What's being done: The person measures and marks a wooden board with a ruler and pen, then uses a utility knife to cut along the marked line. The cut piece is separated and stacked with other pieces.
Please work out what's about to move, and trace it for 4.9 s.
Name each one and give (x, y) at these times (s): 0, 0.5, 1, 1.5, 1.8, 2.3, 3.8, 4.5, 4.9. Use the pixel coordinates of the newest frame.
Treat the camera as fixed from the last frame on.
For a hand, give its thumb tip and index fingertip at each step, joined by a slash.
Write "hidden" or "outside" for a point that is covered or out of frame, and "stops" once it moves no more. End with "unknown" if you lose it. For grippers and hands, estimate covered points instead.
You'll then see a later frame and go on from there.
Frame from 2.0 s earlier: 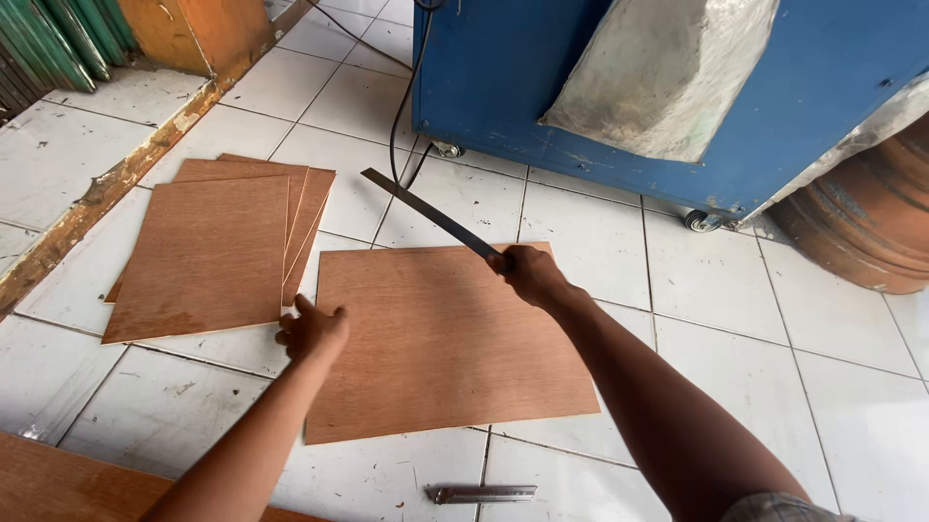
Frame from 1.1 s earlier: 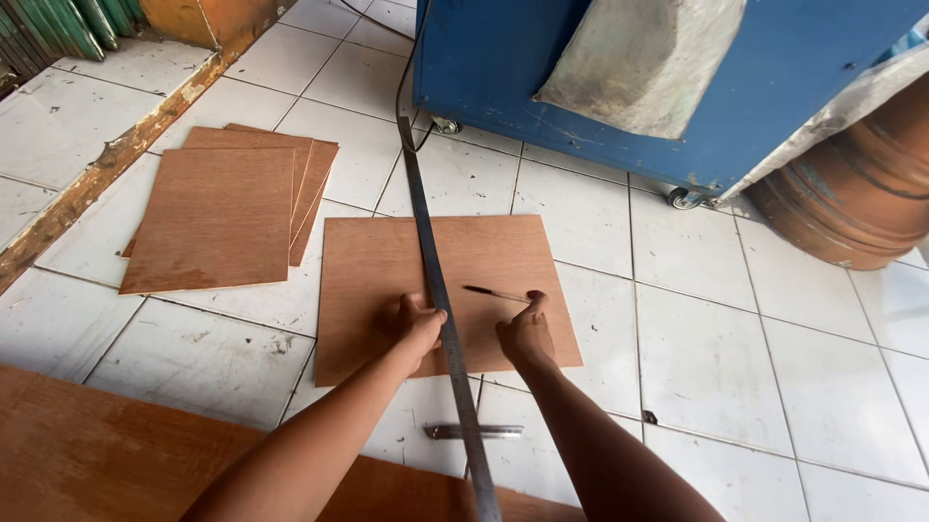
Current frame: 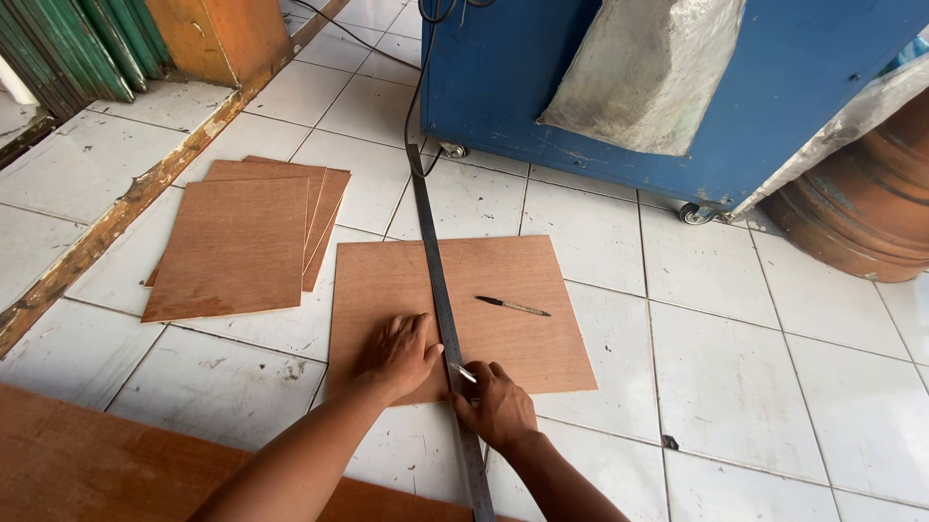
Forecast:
long steel ruler: (446, 322) (458, 299) (461, 302) (461, 304) stops
metal utility knife: (467, 376) (478, 391) (476, 395) (473, 401) (473, 407) (474, 419) (473, 414) (474, 410) (508, 341)
left hand: (440, 348)/(430, 333) (458, 311)/(454, 276) (463, 308)/(457, 274) (465, 311)/(458, 274) (464, 308)/(456, 271) (466, 313)/(455, 271) (471, 322)/(456, 268) (468, 337)/(457, 270) (468, 339)/(458, 267)
right hand: (455, 395)/(468, 371) (465, 397)/(475, 365) (459, 397)/(473, 369) (455, 404)/(470, 377) (457, 411)/(472, 378) (465, 423)/(479, 385) (471, 420)/(482, 384) (471, 416)/(481, 389) (504, 346)/(503, 346)

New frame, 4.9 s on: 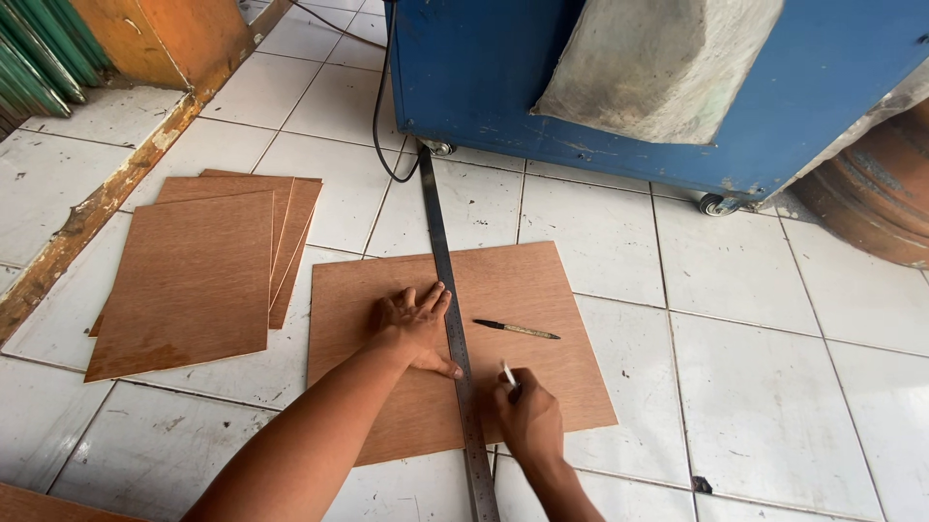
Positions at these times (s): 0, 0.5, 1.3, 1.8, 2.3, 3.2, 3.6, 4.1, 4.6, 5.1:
metal utility knife: (509, 377) (468, 254) (459, 261) (462, 277) (471, 329) (478, 371) (490, 450) (519, 409) (473, 297) (461, 262)
left hand: (463, 381)/(448, 291) (468, 374)/(450, 295) (466, 377)/(450, 297) (468, 378)/(452, 300) (463, 382)/(452, 295) (453, 395)/(454, 319) (463, 403)/(451, 323) (458, 437)/(466, 382) (443, 468)/(457, 390) (441, 464)/(453, 391)
right hand: (505, 386)/(505, 383) (456, 281)/(461, 291) (456, 279)/(464, 280) (463, 306)/(467, 314) (462, 367)/(470, 357) (477, 399)/(479, 399) (491, 487)/(500, 494) (521, 434)/(533, 435) (469, 322)/(469, 330) (461, 270)/(473, 280)

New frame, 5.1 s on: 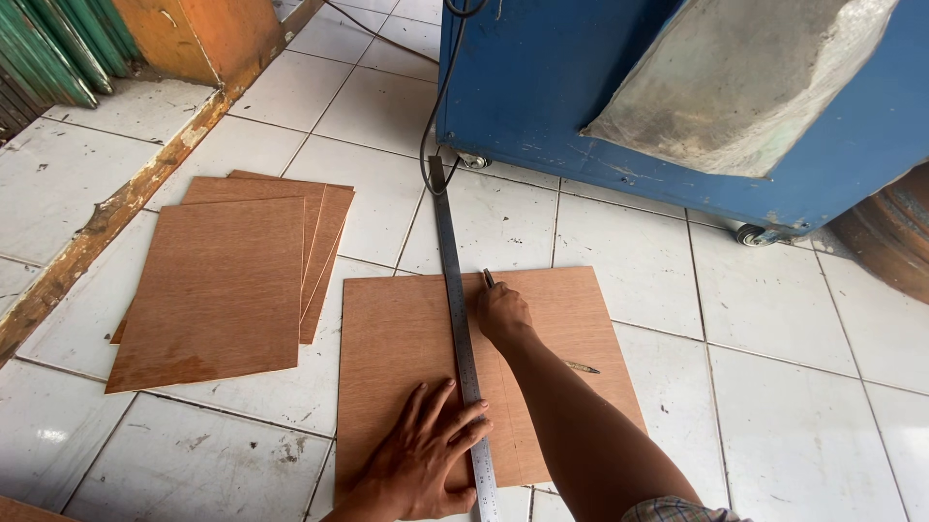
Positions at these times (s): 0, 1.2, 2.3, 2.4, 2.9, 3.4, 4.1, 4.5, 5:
long steel ruler: (463, 348) (463, 348) (463, 348) (463, 348) (463, 348) (463, 348) (463, 348) (461, 357) (556, 312)
metal utility knife: (489, 280) (505, 372) (516, 328) (496, 301) (484, 275) (486, 303) (527, 489) (492, 421) (606, 368)
rectangular plywood board: (485, 374) (485, 374) (485, 374) (485, 374) (485, 374) (485, 374) (485, 374) (481, 367) (488, 354)
left hand: (478, 500)/(490, 421) (475, 499)/(486, 433) (477, 482)/(490, 414) (475, 481)/(486, 410) (474, 480)/(486, 410) (475, 477)/(484, 407) (469, 481)/(485, 416) (380, 456)/(347, 394) (377, 397)/(367, 387)
right hand: (490, 289)/(499, 298) (510, 403)/(513, 402) (503, 373)/(518, 358) (496, 341)/(493, 333) (489, 293)/(494, 296) (492, 325)/(495, 333) outside/(542, 520) (459, 477)/(504, 442) (598, 389)/(619, 392)

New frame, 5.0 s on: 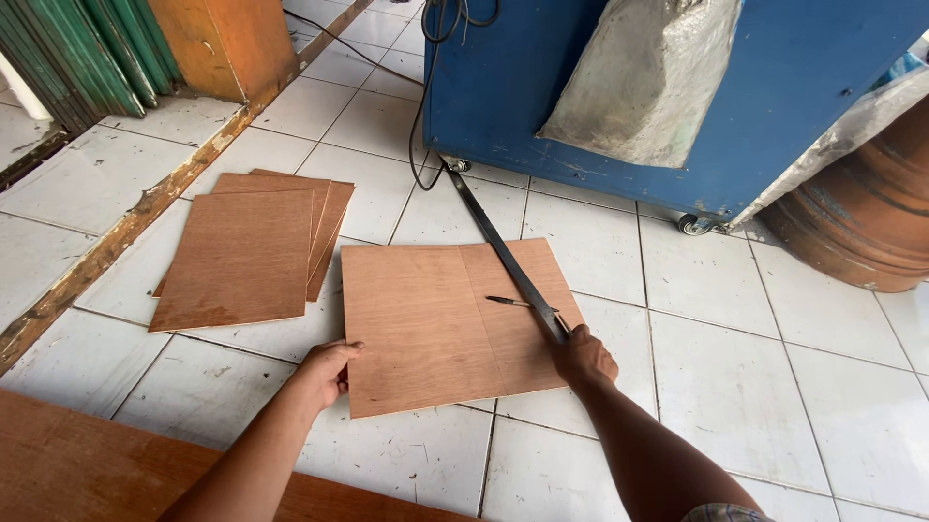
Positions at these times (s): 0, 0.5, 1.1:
long steel ruler: (525, 286) (548, 288) (548, 288)
pen with black cap: (518, 303) (480, 299) (560, 312)
metal utility knife: (562, 325) (499, 303) (559, 334)
rectangular plywood board: (467, 320) (411, 344) (423, 355)
left hand: (371, 345)/(363, 341) (294, 333)/(294, 359) (300, 344)/(303, 359)
right hand: (554, 340)/(574, 346) (497, 329)/(507, 301) (523, 346)/(544, 359)

